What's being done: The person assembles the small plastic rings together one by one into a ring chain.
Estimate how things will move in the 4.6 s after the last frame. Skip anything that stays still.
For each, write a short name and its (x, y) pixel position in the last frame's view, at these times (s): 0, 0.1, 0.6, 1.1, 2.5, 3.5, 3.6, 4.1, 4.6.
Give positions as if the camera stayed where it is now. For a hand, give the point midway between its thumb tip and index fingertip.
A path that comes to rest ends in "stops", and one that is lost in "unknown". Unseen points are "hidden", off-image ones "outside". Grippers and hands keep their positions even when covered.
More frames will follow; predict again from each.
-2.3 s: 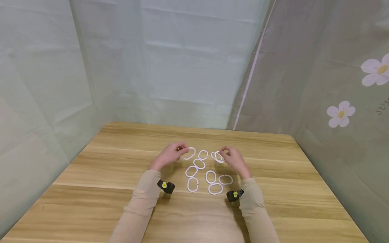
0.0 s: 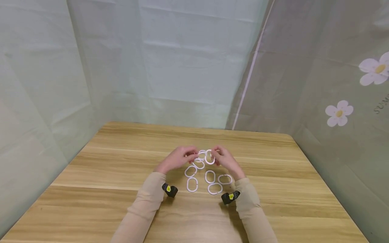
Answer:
white plastic ring: (198, 161) (198, 161) (198, 161) (198, 160) (201, 173) (202, 167) stops
white plastic ring: (210, 177) (210, 177) (210, 177) (210, 177) (210, 177) (210, 177) (211, 177) (215, 174) (217, 164)
left hand: (191, 158) (191, 157) (189, 158) (191, 162) (194, 166) (194, 161) stops
right hand: (205, 153) (204, 154) (201, 158) (207, 153) (201, 152) (206, 173) (207, 174) (210, 168) (211, 158)

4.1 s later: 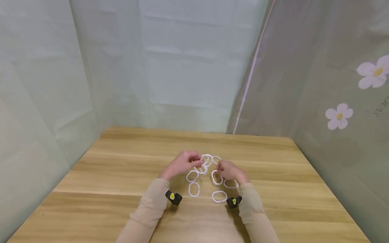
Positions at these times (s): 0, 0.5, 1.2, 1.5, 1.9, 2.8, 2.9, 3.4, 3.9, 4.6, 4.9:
white plastic ring: (204, 169) (203, 169) (202, 168) (202, 169) (202, 169) (202, 168) (202, 168) (202, 168) (209, 166) (199, 173) (196, 172)
white plastic ring: (206, 160) (206, 159) (204, 160) (204, 160) (204, 160) (203, 161) (203, 160) (202, 161) (202, 161) (200, 164) (198, 164)
white plastic ring: (217, 178) (219, 167) (217, 162) (215, 163) (214, 163) (215, 158) (214, 158) (212, 154) (210, 155) (203, 159) (199, 157)
left hand: (196, 164) (196, 163) (194, 163) (194, 163) (195, 164) (194, 165) (194, 164) (192, 165) (192, 161) (191, 159) (189, 155)
right hand: (211, 172) (213, 162) (211, 156) (209, 157) (208, 157) (210, 154) (210, 154) (211, 154) (208, 156) (201, 161) (199, 163)

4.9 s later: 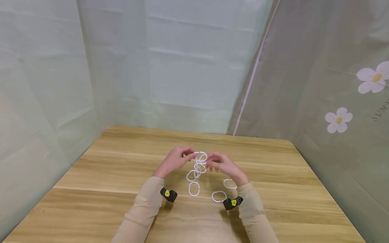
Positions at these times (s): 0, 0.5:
right hand: (200, 163) (192, 178)

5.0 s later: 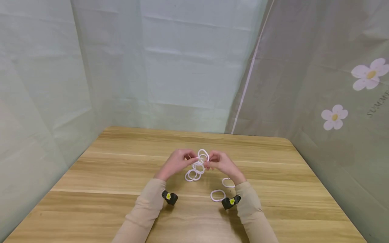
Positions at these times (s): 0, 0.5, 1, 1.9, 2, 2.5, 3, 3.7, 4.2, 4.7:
white plastic ring: (196, 175) (194, 175) (195, 176) (193, 176) (193, 176) (189, 181) (186, 183) (190, 184) (193, 183) (196, 185)
white plastic ring: (198, 169) (198, 169) (199, 168) (191, 175) (190, 176) (185, 180) (183, 182) (182, 181) (184, 182) (187, 183)
white plastic ring: (199, 162) (199, 161) (200, 162) (197, 171) (197, 171) (186, 174) stops
white plastic ring: (204, 156) (205, 159) (210, 158) (200, 162) (199, 162) (190, 165) stops
white plastic ring: (191, 175) (191, 175) (191, 175) (191, 175) (191, 175) (191, 175) (191, 175) (201, 180) (204, 180) (209, 182)
left hand: (192, 161) (190, 159) (191, 161) (192, 162) (191, 163) (185, 163) (182, 161) stops
right hand: (199, 164) (202, 160) (206, 155) (197, 163) (196, 163) (196, 168) (192, 177) (198, 178) (203, 178) (208, 180)

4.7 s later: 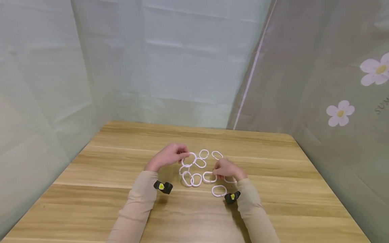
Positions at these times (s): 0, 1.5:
white plastic ring: (188, 178) (194, 173)
white plastic ring: (185, 170) (195, 163)
white plastic ring: (189, 159) (196, 152)
white plastic ring: (210, 177) (209, 151)
left hand: (182, 157) (190, 153)
right hand: (208, 175) (208, 154)

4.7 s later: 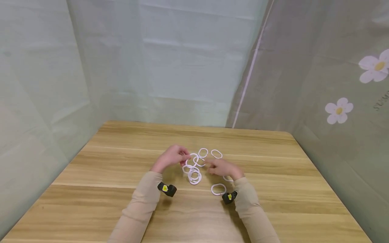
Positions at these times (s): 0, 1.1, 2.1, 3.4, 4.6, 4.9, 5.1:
white plastic ring: (192, 161) (193, 160) (194, 163) (195, 160) (199, 161) (202, 164) (203, 165)
white plastic ring: (200, 161) (206, 169) (208, 173) (210, 163) (207, 167) stops
left hand: (183, 158) (184, 158) (186, 160) (186, 158) (190, 158) (193, 160) (195, 162)
right hand: (198, 167) (202, 170) (204, 173) (204, 160) (200, 163) stops

